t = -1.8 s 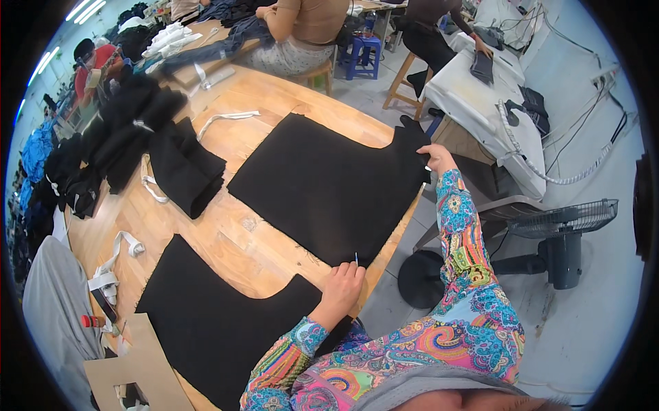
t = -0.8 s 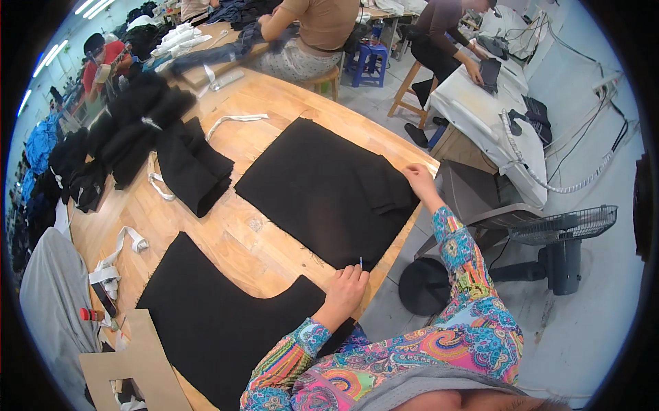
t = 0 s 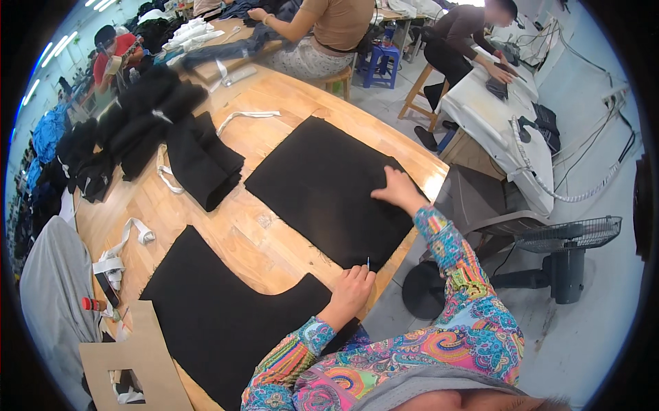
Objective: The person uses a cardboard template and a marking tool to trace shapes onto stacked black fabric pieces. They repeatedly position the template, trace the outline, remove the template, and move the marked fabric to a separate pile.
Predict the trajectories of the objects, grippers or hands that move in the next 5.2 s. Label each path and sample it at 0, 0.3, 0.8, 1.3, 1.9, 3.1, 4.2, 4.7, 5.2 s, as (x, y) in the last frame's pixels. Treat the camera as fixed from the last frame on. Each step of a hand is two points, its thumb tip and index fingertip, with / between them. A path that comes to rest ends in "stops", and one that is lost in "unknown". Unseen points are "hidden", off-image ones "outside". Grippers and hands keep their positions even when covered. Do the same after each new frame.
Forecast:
thin marking pen: (368, 265) (370, 265) (370, 264) (373, 261) (230, 346) (323, 332) (325, 318) (329, 312) (282, 333)
black fabric piece: (335, 193) (338, 193) (340, 192) (352, 185) stops
black fabric piece: (227, 319) (227, 319) (227, 319) (227, 319) (227, 319) (231, 309) (237, 304) (236, 303) (240, 309)
left hand: (367, 284)/(369, 277) (369, 283)/(370, 278) (367, 284)/(369, 278) (371, 279)/(374, 272) (235, 336)/(229, 334) (324, 335)/(323, 329) (323, 320)/(324, 316) (331, 315)/(331, 309) (302, 342)/(295, 340)
right hand: (376, 193)/(387, 169) (389, 186)/(389, 177) (404, 174)/(409, 162) unknown

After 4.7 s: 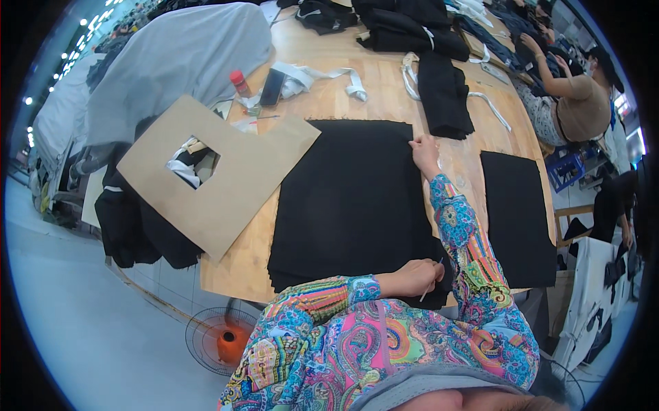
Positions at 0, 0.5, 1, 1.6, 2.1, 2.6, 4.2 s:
cardboard template with pocket cutout: (218, 177) (218, 177) (221, 173) (215, 177) (181, 148) (349, 184) (368, 210)
thin marking pen: (432, 278) (399, 258) (183, 239) (170, 232) (133, 263) (209, 230) (303, 226)
left hand: (431, 282)/(436, 277) (404, 278)/(400, 272) (190, 226)/(177, 230) (177, 218)/(171, 223) (131, 232)/(130, 245) (231, 209)/(218, 216) (315, 221)/(308, 218)
right hand: (410, 142)/(415, 143) (400, 167)/(407, 150) (367, 257)/(370, 222) (399, 256)/(412, 230) (436, 239)/(435, 227) (517, 195)/(522, 186) unknown

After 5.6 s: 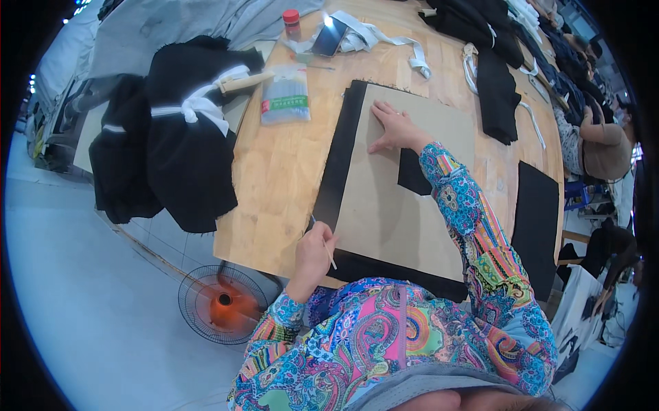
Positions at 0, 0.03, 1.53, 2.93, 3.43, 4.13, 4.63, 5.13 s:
thin marking pen: (324, 242) (324, 243) (322, 244) (318, 172) (365, 168) (396, 143) (414, 137) (410, 139)
left hand: (336, 238)/(327, 237) (336, 238)/(327, 237) (335, 238)/(326, 238) (339, 152)/(341, 150) (370, 168)/(369, 150) (415, 143)/(415, 140) (427, 146)/(424, 144) (421, 143)/(417, 142)

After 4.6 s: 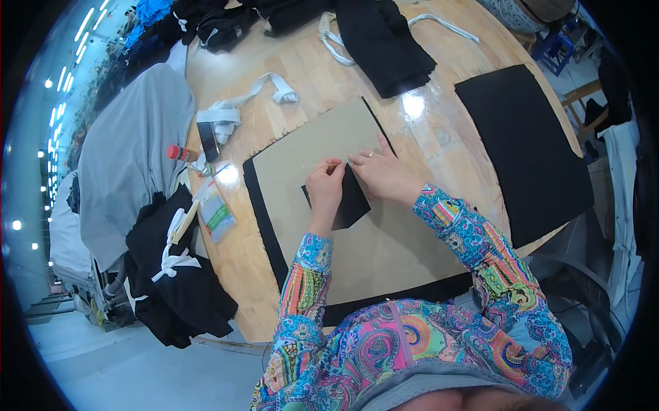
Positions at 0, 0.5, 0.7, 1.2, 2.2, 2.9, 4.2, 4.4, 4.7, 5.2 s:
thin marking pen: (322, 166) (321, 171) (286, 189) (286, 195) (287, 194) (286, 195) (330, 234) (329, 233) (306, 239) (347, 220)
left hand: (340, 163)/(338, 162) (332, 166)/(331, 166) (303, 178)/(305, 177) (297, 187)/(296, 185) (298, 186)/(296, 184) (296, 186)/(295, 185) (343, 226)/(341, 224) (339, 226)/(338, 224) (317, 230)/(315, 226) (361, 211)/(361, 209)

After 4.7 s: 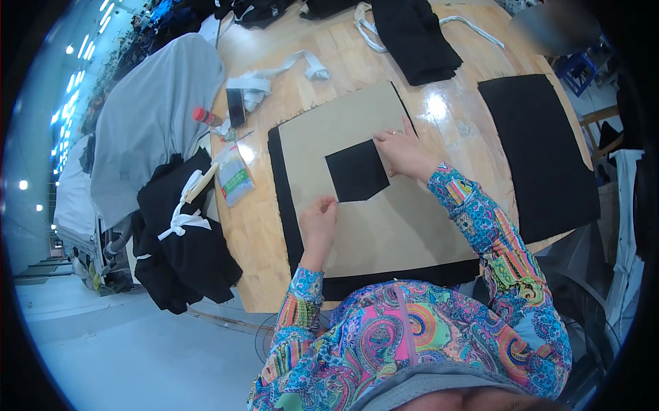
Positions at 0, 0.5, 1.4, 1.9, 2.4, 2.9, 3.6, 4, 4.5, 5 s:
cardboard template with pocket cutout: (373, 196) (373, 196) (373, 196) (373, 196) (373, 196) (373, 196) (373, 196) (372, 189) (179, 220) (203, 235)
thin marking pen: (321, 210) (365, 195) (348, 209) (346, 184) (354, 144) (359, 159) (300, 219) (294, 230) (192, 289) (292, 256)
left hand: (333, 202)/(332, 199) (380, 188)/(379, 185) (362, 201)/(360, 199) (359, 178)/(358, 175) (365, 141)/(364, 139) (372, 153)/(370, 151) (310, 208)/(307, 204) (303, 217)/(297, 217) (188, 274)/(186, 278) (297, 268)/(292, 261)
right hand: (397, 171)/(381, 143) (395, 170)/(382, 146) (396, 172)/(380, 144) (395, 172)/(383, 147) (395, 174)/(380, 145) (395, 174)/(381, 146) (397, 175)/(383, 143) (400, 172)/(399, 140) (390, 251)/(385, 232) (385, 275)/(378, 259)

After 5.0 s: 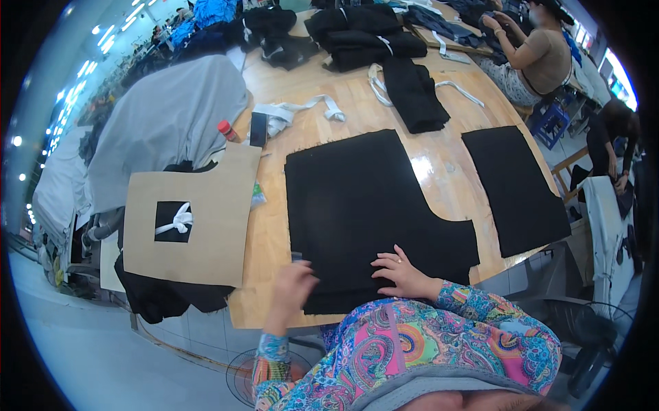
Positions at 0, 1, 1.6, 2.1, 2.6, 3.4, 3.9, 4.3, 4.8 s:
thin marking pen: (295, 269) (296, 234) (324, 141) (176, 86) (282, 279) (258, 208) (405, 52) (502, 124) (505, 228)
black fabric piece: (366, 221) (364, 190) (446, 191) (371, 61) (356, 214) (388, 166) (463, 144) (536, 108) (508, 192)
left hand: (298, 282)/(294, 275) (304, 232)/(304, 230) (360, 112)/(348, 114) (201, 8)/(188, 22) (294, 283)/(292, 284) (247, 163)/(219, 193) (418, 34)/(411, 37) (510, 112)/(512, 111) (502, 236)/(503, 237)
right hand: (381, 293)/(375, 278) (447, 222)/(444, 220) (562, 159)/(561, 153) (540, 59)/(543, 60) (461, 251)/(462, 250) (523, 190)/(521, 174) (555, 98)/(555, 96) (596, 118)/(593, 114) (568, 208)/(568, 205)

